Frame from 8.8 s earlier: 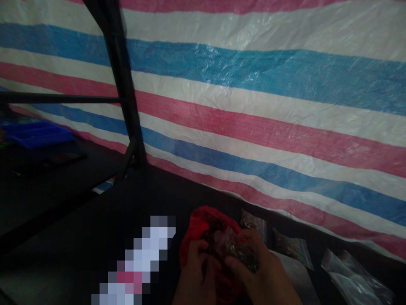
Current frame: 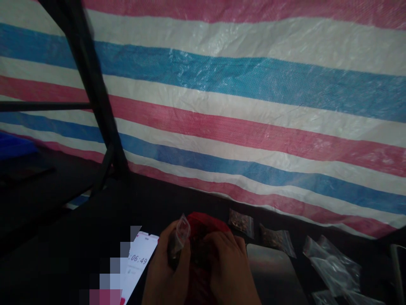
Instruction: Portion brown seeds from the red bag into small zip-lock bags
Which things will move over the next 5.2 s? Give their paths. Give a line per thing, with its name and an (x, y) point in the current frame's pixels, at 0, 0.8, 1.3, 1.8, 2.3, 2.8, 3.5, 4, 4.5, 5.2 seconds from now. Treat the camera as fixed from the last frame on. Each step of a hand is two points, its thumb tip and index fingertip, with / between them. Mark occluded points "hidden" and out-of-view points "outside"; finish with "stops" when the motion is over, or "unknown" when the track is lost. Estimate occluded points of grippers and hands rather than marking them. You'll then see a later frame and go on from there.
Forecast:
small zip-lock bag of seeds: (178, 240) (189, 251) (192, 254) (188, 250) (193, 247) (266, 282) (268, 285) (268, 285) (247, 271) (232, 269)
small clear plastic scoop cup: hidden (216, 238) (207, 245) (212, 232) (208, 238) (203, 244) stops
left hand: (186, 233)/(179, 222) (196, 239)/(194, 231) (195, 245)/(195, 232) (193, 236)/(192, 229) (201, 248)/(183, 217) (218, 261)/(201, 221) (212, 257)/(206, 230) (204, 255)/(203, 234) (231, 254)/(227, 240) (226, 248)/(225, 247)
right hand: (220, 254)/(202, 245) (223, 244)/(219, 233) (217, 255)/(203, 240) (218, 242)/(214, 229) (207, 263)/(200, 236) (275, 266)/(277, 278) (290, 251)/(285, 258) (281, 256)/(275, 255) (254, 256)/(255, 259) (241, 248)/(252, 248)

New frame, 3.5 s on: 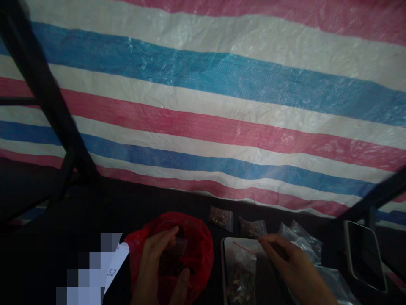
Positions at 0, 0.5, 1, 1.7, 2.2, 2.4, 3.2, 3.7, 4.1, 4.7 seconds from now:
small zip-lock bag of seeds: (241, 275) (241, 275) (219, 266) (203, 267) (196, 275) (198, 277) (247, 224) stops
small clear zip-lock bag: (295, 282) (295, 282) (295, 282) (295, 282) (295, 282) (295, 282) (295, 282) (300, 295) outside (209, 249)
left hand: (182, 259)/(176, 232) (174, 258)/(174, 236) (203, 252)/(202, 239) (197, 247)/(199, 246) (189, 258)/(192, 255) (192, 263)/(197, 263) (174, 256)/(169, 235) (183, 263)/(180, 247) unknown
right hand: (260, 240)/(257, 247) (252, 246)/(249, 246) (224, 251)/(226, 253) (206, 245)/(222, 243) (192, 258)/(203, 242) (193, 263)/(203, 250) (262, 223)/(257, 221) (303, 286)/(299, 280) (255, 300)/(254, 298) (224, 257)/(234, 233)

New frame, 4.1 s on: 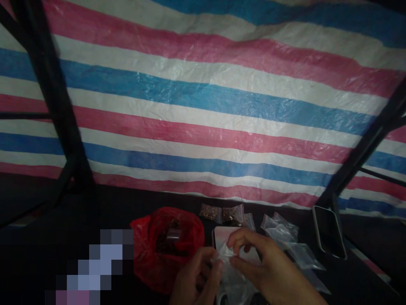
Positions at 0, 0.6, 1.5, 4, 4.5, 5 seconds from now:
small clear zip-lock bag: (230, 271) (193, 233) (162, 249) hidden (157, 249) (166, 250)
small clear plastic scoop cup: (173, 235) (173, 235) hidden hidden (183, 233) (177, 239)
right hand: (234, 255)/(232, 252) (209, 223)/(219, 212) (192, 233)/(191, 227) (187, 264)/(169, 257) (190, 242)/(179, 228) (183, 249)/(170, 236)

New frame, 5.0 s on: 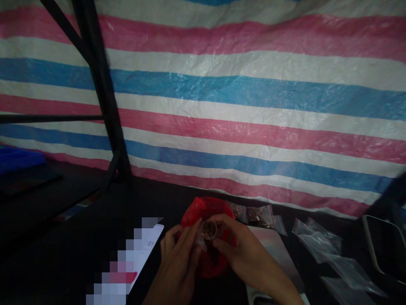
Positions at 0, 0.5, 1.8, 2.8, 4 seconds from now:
small clear zip-lock bag: (199, 240) (204, 244) (194, 235) (179, 233) (187, 233)
small clear plastic scoop cup: (209, 230) (212, 232) (206, 226) hidden (200, 217)
left hand: (192, 243)/(199, 222) (201, 248)/(202, 223) (197, 238)/(195, 220) (183, 221)/(186, 222) (189, 234)/(188, 214)
right hand: (216, 241)/(203, 227) (221, 243)/(207, 229) (218, 226)/(194, 220) (214, 242)/(200, 228) (210, 220)/(196, 207)

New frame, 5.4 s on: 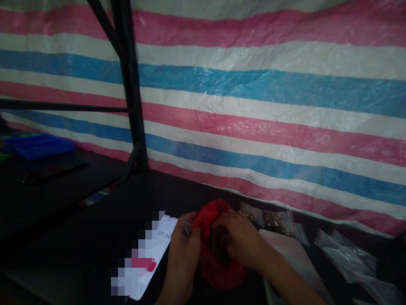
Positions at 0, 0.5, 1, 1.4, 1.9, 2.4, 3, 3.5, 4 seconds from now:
small clear zip-lock bag: (187, 229) (183, 228) (193, 225) (196, 231) (203, 232) (198, 231) (185, 230) (219, 266) hidden
small clear plastic scoop cup: hidden (218, 243) (225, 243) (221, 231) (219, 233) (217, 234) (233, 234) (245, 252) (237, 259)
left hand: (204, 221)/(198, 214) (203, 219)/(195, 214) (209, 223)/(197, 206) (212, 226)/(208, 223) (212, 233)/(209, 214) (208, 226)/(206, 214) (202, 219)/(191, 210) (215, 267)/(231, 248) unknown
right hand: (229, 241)/(213, 232) (231, 251)/(213, 242) (233, 260)/(215, 246) (223, 243)/(214, 232) (219, 235)/(195, 220) (221, 240)/(208, 224) (239, 241)/(228, 225) (265, 266)/(240, 248) (248, 269)/(229, 257)

